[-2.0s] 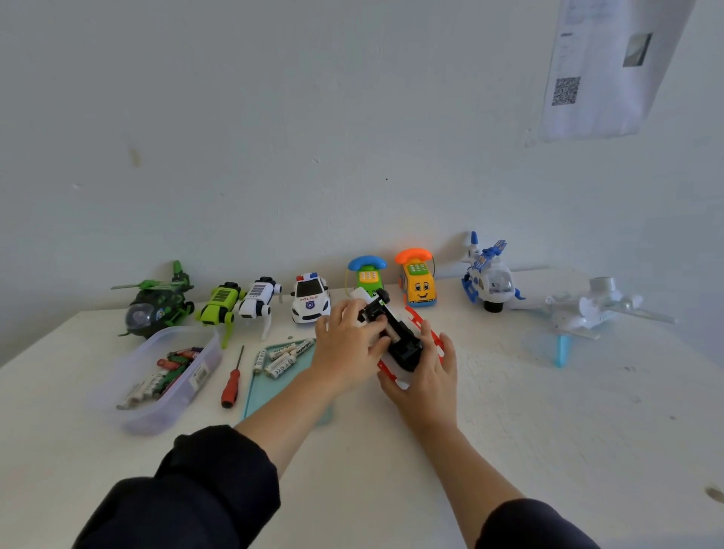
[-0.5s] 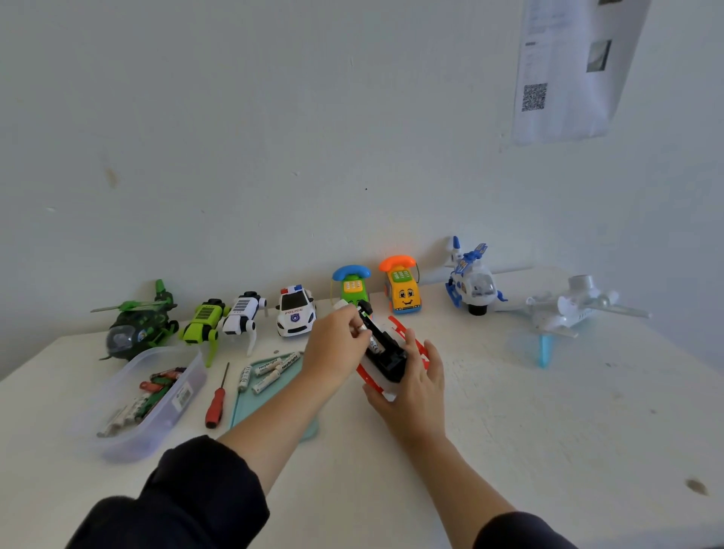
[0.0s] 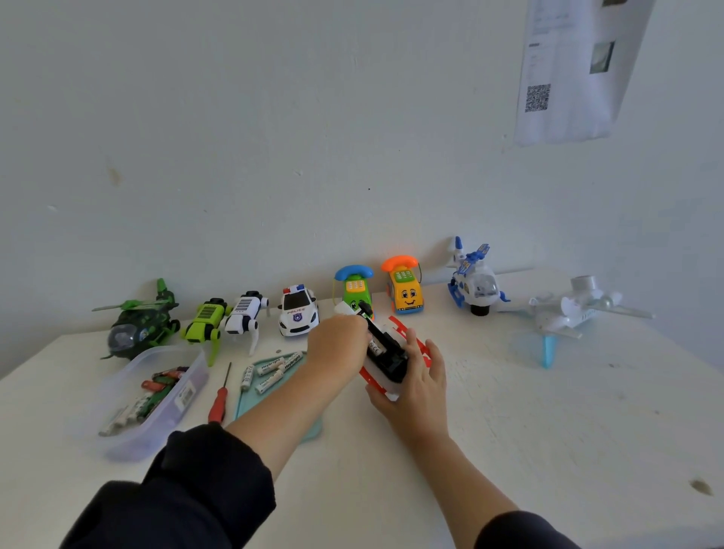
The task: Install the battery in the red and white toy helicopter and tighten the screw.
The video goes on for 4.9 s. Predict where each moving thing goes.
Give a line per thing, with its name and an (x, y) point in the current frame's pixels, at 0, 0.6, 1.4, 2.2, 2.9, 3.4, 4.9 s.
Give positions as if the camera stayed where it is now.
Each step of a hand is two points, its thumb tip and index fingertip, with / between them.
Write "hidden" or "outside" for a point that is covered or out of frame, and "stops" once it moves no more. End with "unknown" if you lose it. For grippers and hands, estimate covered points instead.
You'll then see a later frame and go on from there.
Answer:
white AA battery: (269, 381) (269, 381) hidden (365, 329) (379, 334) (377, 336) hidden
left hand: (362, 325)/(354, 335) (352, 347)/(359, 319) (261, 373)/(265, 370) (369, 328)/(371, 322) (386, 339)/(375, 305) (388, 344)/(365, 308) (348, 301)/(360, 323)

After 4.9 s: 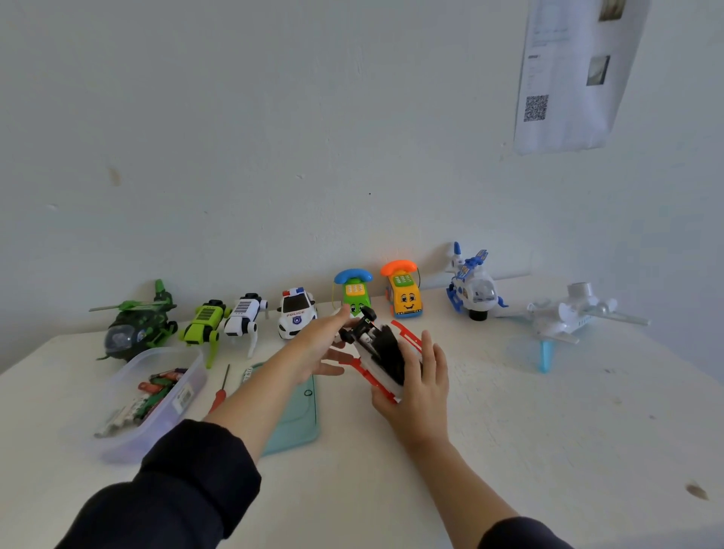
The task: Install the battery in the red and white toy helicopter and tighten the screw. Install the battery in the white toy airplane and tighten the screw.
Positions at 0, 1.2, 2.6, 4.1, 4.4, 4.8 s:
red and white toy helicopter: (382, 354) (406, 341) (62, 316) (87, 337) (70, 339) (70, 339)
left hand: (349, 304)/(360, 326) (296, 323)/(301, 311) (44, 297)/outside (61, 303)/(18, 284) (132, 277)/(115, 250) (366, 351)/(362, 340)
right hand: (374, 387)/(399, 340) (422, 333)/(434, 327) (199, 305)/(192, 309) (185, 328)/(188, 321) (245, 321)/(246, 311) (450, 322)/(459, 302)

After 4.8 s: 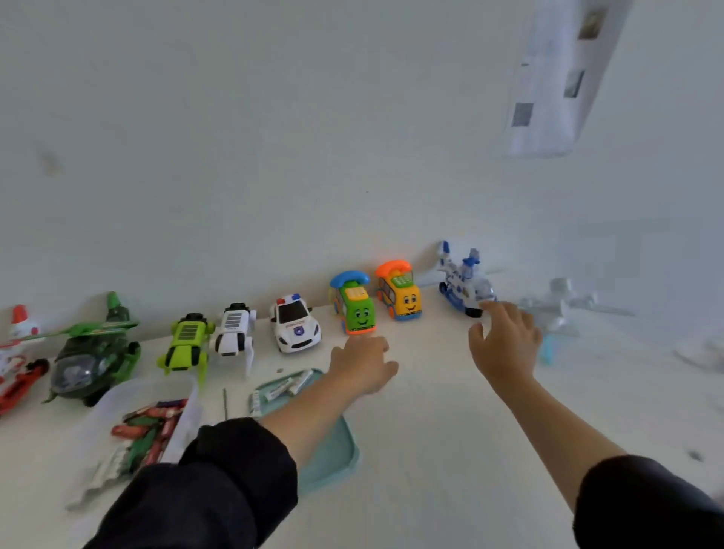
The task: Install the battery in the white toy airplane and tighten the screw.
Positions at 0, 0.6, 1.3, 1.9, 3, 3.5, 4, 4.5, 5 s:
white toy airplane: (554, 310) (565, 307) (562, 275) (416, 375) (401, 379) (398, 376) (404, 366) stops
red-handled screwdriver: (225, 412) (225, 412) (225, 412) (225, 412) hidden hidden (356, 332) (355, 340) (352, 341)
left hand: (396, 360)/(383, 348) (412, 364)/(404, 369) (351, 412)/(368, 382) (328, 403)/(309, 368) (223, 425)/(226, 418) (241, 380)/(228, 369) (347, 319)/(351, 310) (355, 326)/(344, 318) (349, 325)/(345, 317)
right hand: (481, 326)/(486, 305) (539, 298)/(570, 289) (549, 307)/(572, 279) (464, 401)/(430, 330) (423, 392)/(409, 362) (439, 416)/(424, 378) (443, 396)/(425, 368) (428, 388)/(417, 369) (430, 386)/(417, 366)

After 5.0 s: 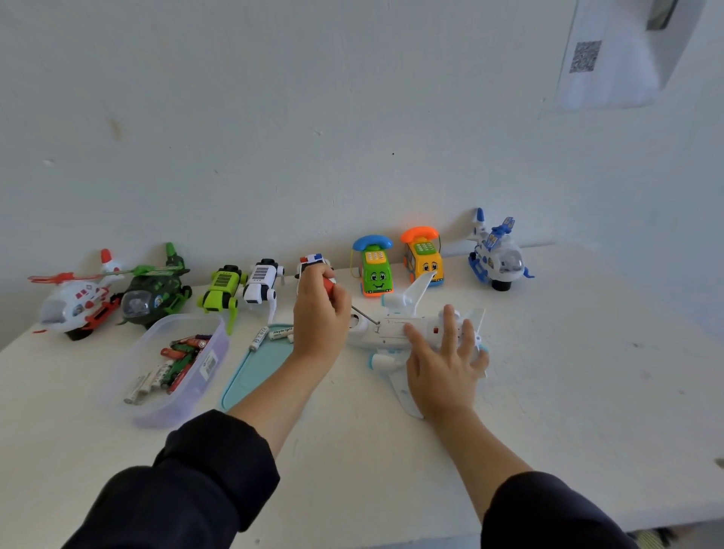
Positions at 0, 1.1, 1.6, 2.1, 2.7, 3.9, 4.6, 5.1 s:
white toy airplane: (406, 332) (409, 331) (405, 331) (411, 329) (415, 331) (396, 306) stops
red-handled screwdriver: (338, 298) (364, 293) (362, 298) (374, 265) hidden (354, 278) (354, 275) (347, 272)
left hand: (334, 281)/(334, 275) (362, 282)/(364, 275) (355, 272)/(370, 260) (379, 248)/(382, 257) (384, 252)/(391, 259) (355, 269)/(351, 248) (349, 275)/(342, 244) (335, 265)/(329, 234)
right hand: (419, 350)/(411, 330) (421, 351)/(411, 331) (420, 352)/(411, 330) (421, 353)/(410, 328) (419, 352)/(411, 327) (386, 312)/(380, 294) (385, 308)/(391, 290) (396, 309)/(392, 296)

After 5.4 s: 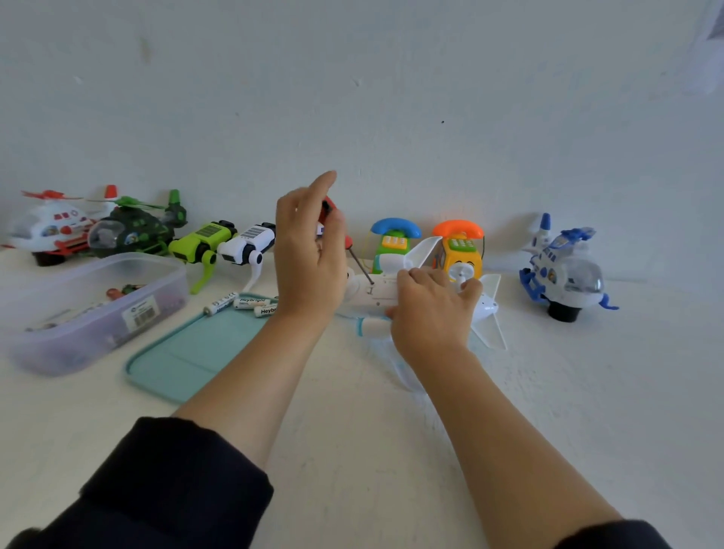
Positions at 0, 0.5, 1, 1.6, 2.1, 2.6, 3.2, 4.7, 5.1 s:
red-handled screwdriver: (345, 240) (344, 233) (345, 239) (343, 248) (336, 242) (339, 242) (309, 254) (304, 271) (326, 249)
left hand: (331, 206)/(333, 173) (327, 214)/(321, 157) (331, 212)/(309, 151) (344, 206)/(343, 194) (339, 221)/(327, 188) (350, 223)/(333, 208) (297, 234)/(282, 223) (279, 259)/(267, 252) (321, 224)/(303, 215)
right hand: (406, 303)/(402, 284) (405, 303)/(402, 283) (404, 305)/(402, 283) (402, 306)/(401, 284) (401, 305)/(400, 283) (400, 305)/(406, 286) (392, 297)/(404, 276) (395, 286)/(405, 269) (399, 288)/(402, 274)

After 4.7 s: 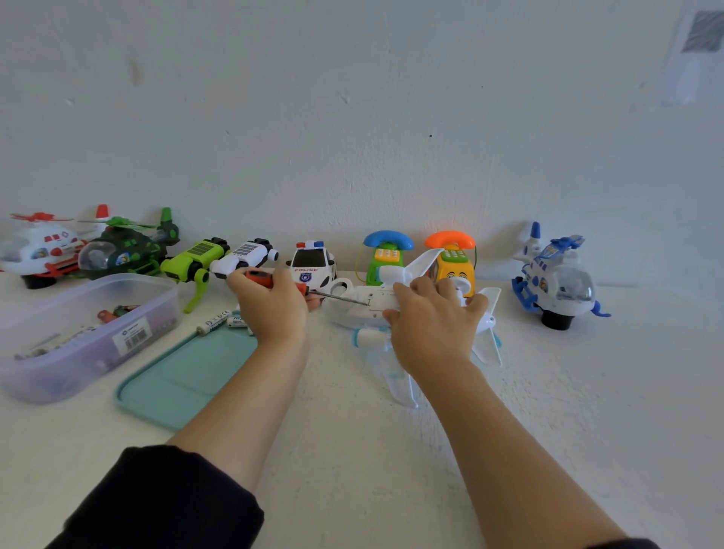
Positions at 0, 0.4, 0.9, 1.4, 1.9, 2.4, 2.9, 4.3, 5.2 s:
red-handled screwdriver: (297, 288) (318, 266) (337, 255) (342, 249) (337, 244) (355, 230) (341, 235) (340, 252) (341, 254)
left hand: (271, 276)/(259, 270) (312, 242)/(294, 233) (349, 242)/(317, 198) (353, 227)/(333, 211) (344, 224)/(324, 181) (358, 221)/(350, 186) (348, 222)/(343, 194) (320, 226)/(308, 174) (328, 222)/(331, 217)
right hand: (388, 300)/(397, 283) (392, 302)/(395, 288) stops

